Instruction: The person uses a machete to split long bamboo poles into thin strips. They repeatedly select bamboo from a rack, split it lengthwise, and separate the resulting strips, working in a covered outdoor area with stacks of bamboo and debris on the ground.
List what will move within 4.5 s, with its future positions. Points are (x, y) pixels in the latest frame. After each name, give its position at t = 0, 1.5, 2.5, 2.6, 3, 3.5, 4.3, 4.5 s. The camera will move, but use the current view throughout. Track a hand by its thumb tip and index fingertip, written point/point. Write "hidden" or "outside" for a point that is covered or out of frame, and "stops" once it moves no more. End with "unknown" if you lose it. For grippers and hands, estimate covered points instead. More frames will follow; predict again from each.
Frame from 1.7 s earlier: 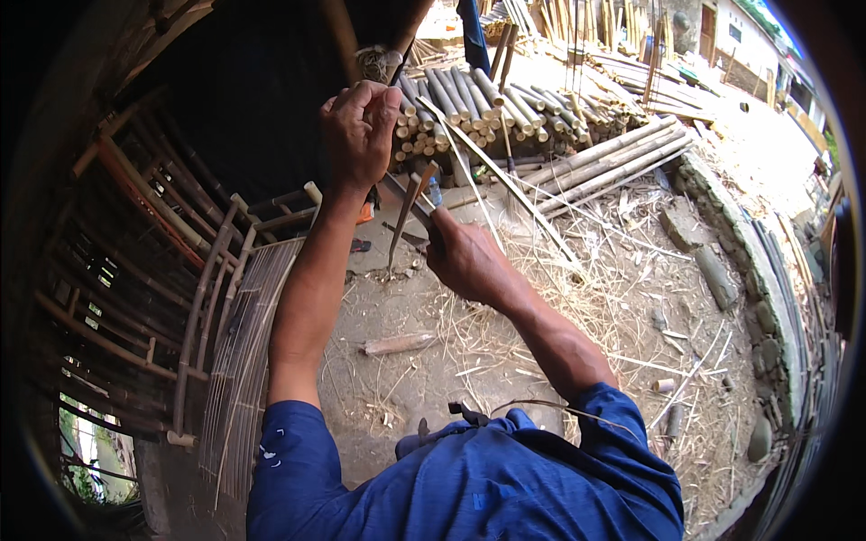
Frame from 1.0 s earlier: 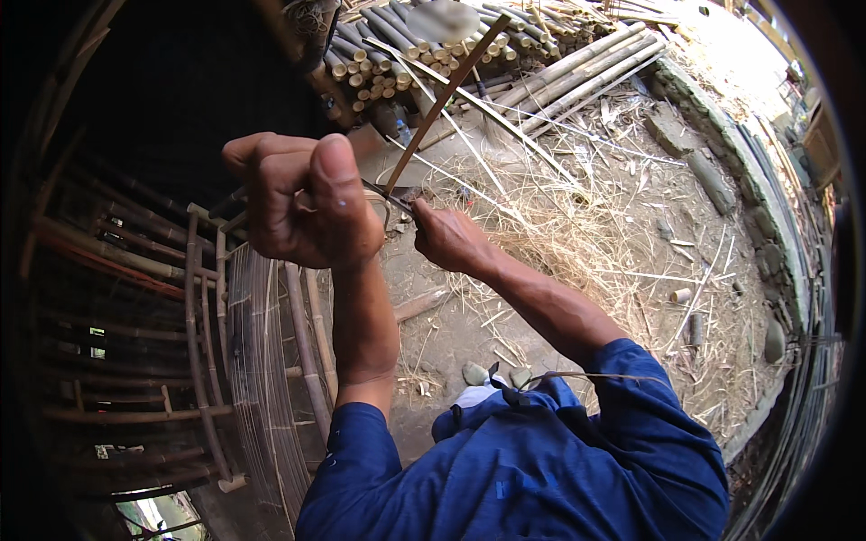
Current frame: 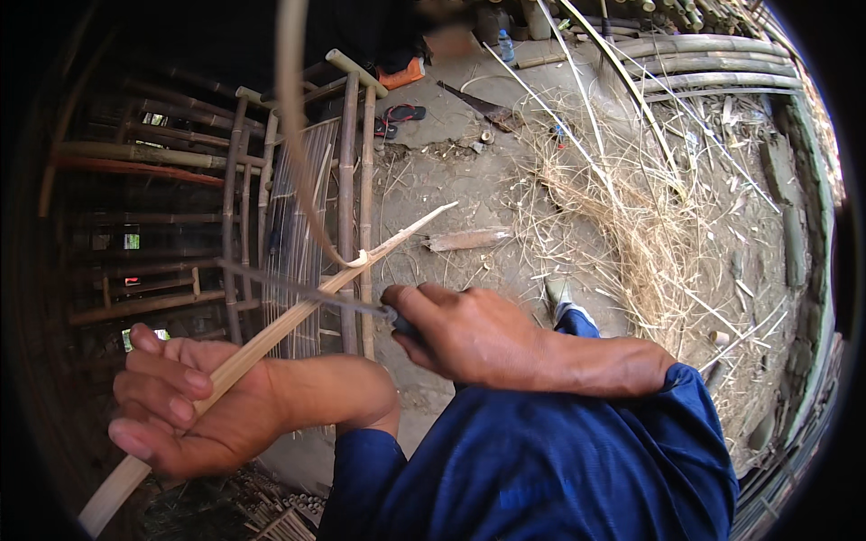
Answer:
machete with black handle: (332, 299) (409, 185) (443, 264) (445, 259) (439, 261) (429, 257) (472, 245) (478, 246)
long bamboo strip: (291, 319) (370, 169) (391, 220) (393, 223) (398, 235) (407, 242) (445, 236) (445, 247)
bamboo offcut sliver: (294, 135) (401, 82) (420, 150) (422, 157) (428, 182) (338, 242) (511, 195) (503, 197)
left hand: (119, 438)/(171, 428) (299, 124)/(343, 119) unknown
right hand: (412, 337)/(402, 297) (429, 203)/(439, 191) (468, 280)/(471, 274) (468, 273)/(471, 268) (450, 269)/(453, 260) (448, 266)/(454, 262) (488, 253)/(492, 254) (492, 257)/(496, 259)

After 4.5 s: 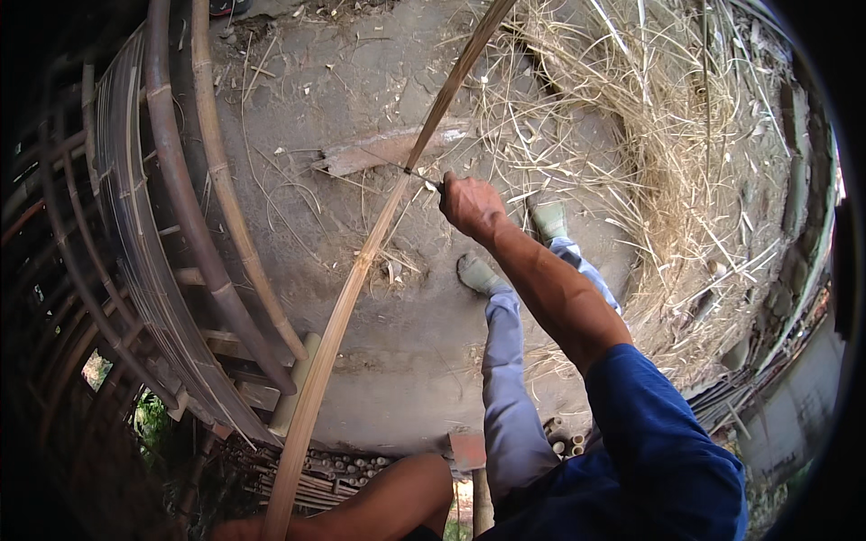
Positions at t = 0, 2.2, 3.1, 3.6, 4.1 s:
machete with black handle: (417, 176) (442, 157) hidden hidden (38, 206)
long bamboo strip: (352, 291) hidden outside (210, 425) (135, 289)
bamboo offcut sliver: (457, 74) (602, 52) hidden hidden hidden

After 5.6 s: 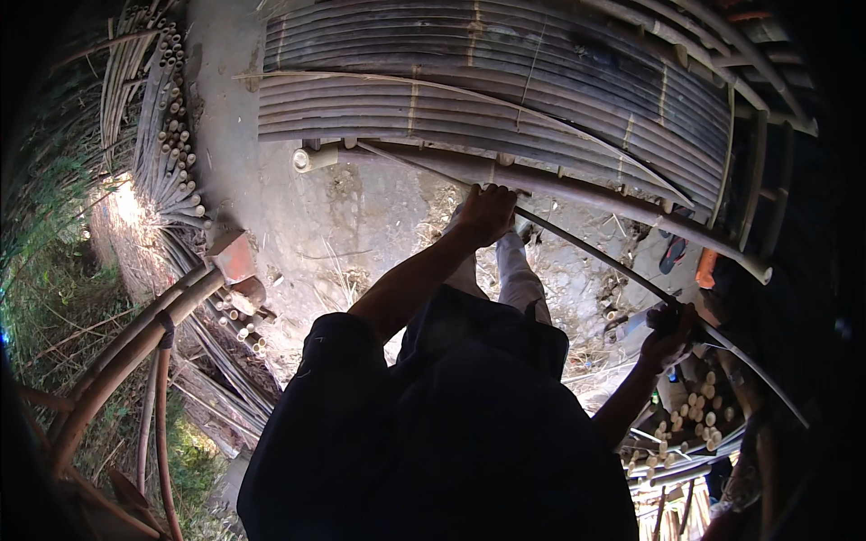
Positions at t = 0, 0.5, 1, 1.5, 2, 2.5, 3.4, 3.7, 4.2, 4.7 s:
machete with black handle: (666, 308) (674, 246) (643, 214) (641, 234) (590, 300) (730, 252) (623, 281) (609, 270) (510, 369) (503, 381)
long bamboo strip: (575, 242) (592, 210) (599, 191) (599, 191) (582, 186) (591, 195) (594, 193) (593, 187) (554, 174) (554, 174)
thin bamboo strip: (494, 99) (494, 99) (494, 99) (494, 99) (494, 99) (494, 99) (494, 99) (494, 99) (494, 99) (512, 101)
left hand: (511, 213)/(507, 202) (505, 189)/(494, 179) (502, 185)/(490, 169) (499, 195)/(510, 163) (501, 203)/(512, 163) (484, 203)/(491, 162) (510, 201)/(518, 165) (515, 204)/(523, 164) (467, 106)/(467, 87) (459, 100)/(456, 90)
right hand: (690, 308)/(681, 303) (658, 230)/(661, 233) (638, 196)/(635, 206) (638, 213)/(629, 224) (566, 299)/(579, 308) (718, 278)/(727, 265) (600, 292)/(610, 298) (585, 275)/(592, 287) (502, 373)/(505, 380) (467, 365)/(465, 374)

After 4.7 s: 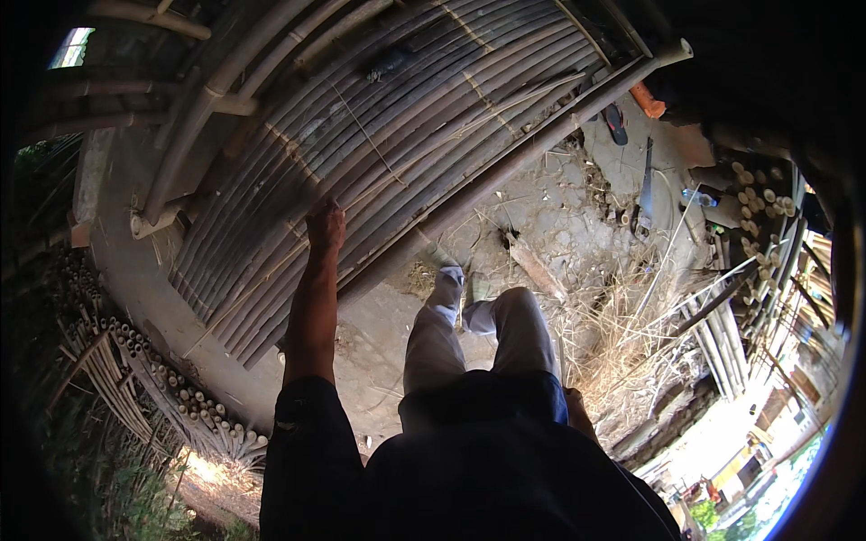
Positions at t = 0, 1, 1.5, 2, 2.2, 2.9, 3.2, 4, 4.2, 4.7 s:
machete with black handle: (591, 371) (590, 423) (460, 496) (586, 459) (623, 437) (763, 374) (753, 410) (505, 479) (613, 421) (669, 397)
thin bamboo strip: (379, 170) (482, 318) (452, 354) (475, 372) (495, 368) (546, 336) (559, 341) (487, 326) (474, 359) (488, 369)
left hand: (345, 211)/(336, 205) (503, 451)/(505, 432) (494, 501)/(492, 466) (461, 522)/(476, 507) (458, 524)/(473, 508) (395, 525)/(398, 514) (398, 521)/(402, 510) (541, 492)/(542, 459) (504, 515)/(515, 494) (443, 529)/(449, 513)
right hand: (554, 385)/(560, 391) (584, 446)/(571, 429) (477, 505)/(492, 479) (582, 475)/(585, 447) (612, 456)/(610, 432) (748, 401)/(737, 381) (751, 419)/(734, 400) (521, 488)/(533, 456) (603, 445)/(588, 416) (650, 426)/(636, 391)

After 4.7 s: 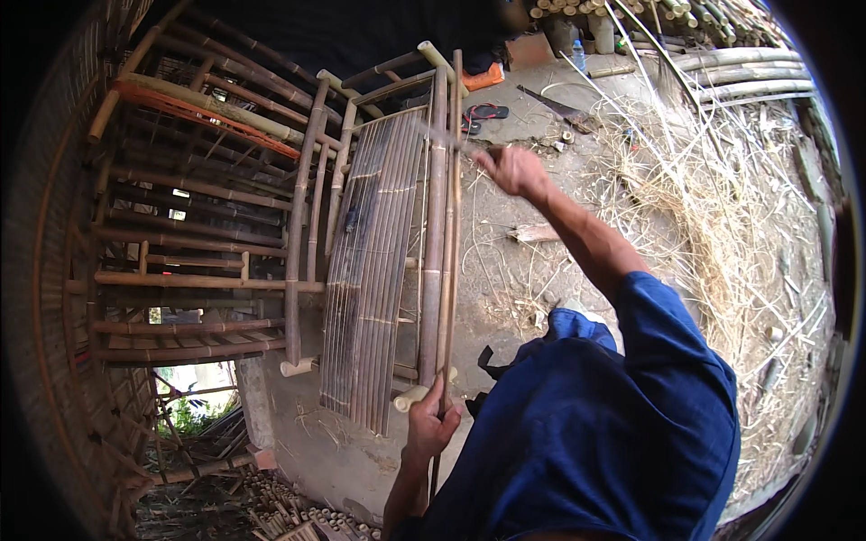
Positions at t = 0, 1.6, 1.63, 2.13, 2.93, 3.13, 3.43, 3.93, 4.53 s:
machete with black handle: (453, 142) (474, 60) (476, 87) (446, 208) (461, 216) (500, 123) (510, 145) (511, 146) (491, 136)
thin bamboo strip: (452, 277) (443, 262) (443, 284) (445, 293) (457, 284) (463, 271) (235, 435) (459, 251) (498, 240)
left hand: (460, 406)/(441, 372) (459, 353)/(453, 336) (456, 346)/(449, 333) (456, 319)/(442, 311) (464, 321)/(451, 305) (464, 372)/(450, 353) (274, 419)/(244, 398) (429, 349)/(429, 335) (498, 296)/(505, 291)
right hand: (473, 159)/(494, 168) (491, 85)/(508, 114) (488, 97)/(505, 126) (463, 214)/(499, 215) (472, 224)/(504, 226) (509, 133)/(536, 138) (505, 168)/(521, 181) (485, 171)/(484, 182) (482, 173)/(485, 181)

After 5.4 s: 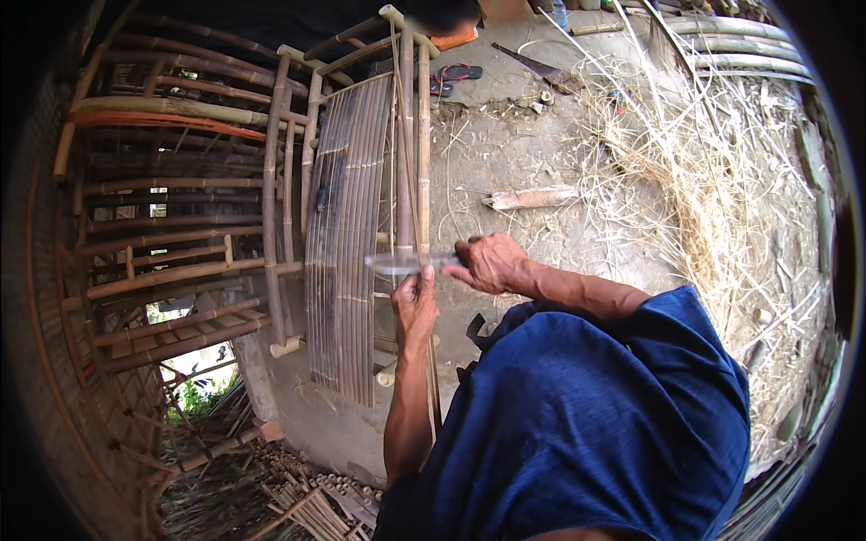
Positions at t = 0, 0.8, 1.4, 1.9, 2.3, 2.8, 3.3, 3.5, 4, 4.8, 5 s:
machete with black handle: (417, 261) (453, 116) (418, 180) (413, 181) (427, 40) (498, 83) (460, 144) (418, 226) (413, 166) (413, 29) (398, 86)
thin bamboo strip: (418, 243) (448, 243) (411, 241) (417, 253) (415, 220) (422, 239) (440, 236) (430, 208) (416, 202) (401, 98) (400, 61)
left hand: (431, 269)/(431, 261) (434, 318)/(442, 298) (421, 276)/(420, 259) (425, 354)/(424, 331) (419, 404)/(419, 382) (423, 322)/(441, 311) (440, 281)/(447, 267) (440, 248)/(431, 221) (420, 321)/(410, 279) (398, 143)/(410, 134) (390, 103)/(398, 97)
right hand: (448, 258)/(476, 254) (442, 149)/(448, 165) (435, 187)/(470, 190) (437, 183)/(469, 179) (456, 47)/(494, 63) (482, 111)/(497, 137) (443, 153)/(465, 168) (452, 230)/(478, 218) (450, 162)/(475, 167) (424, 56)/(453, 70) (421, 88)/(451, 84)

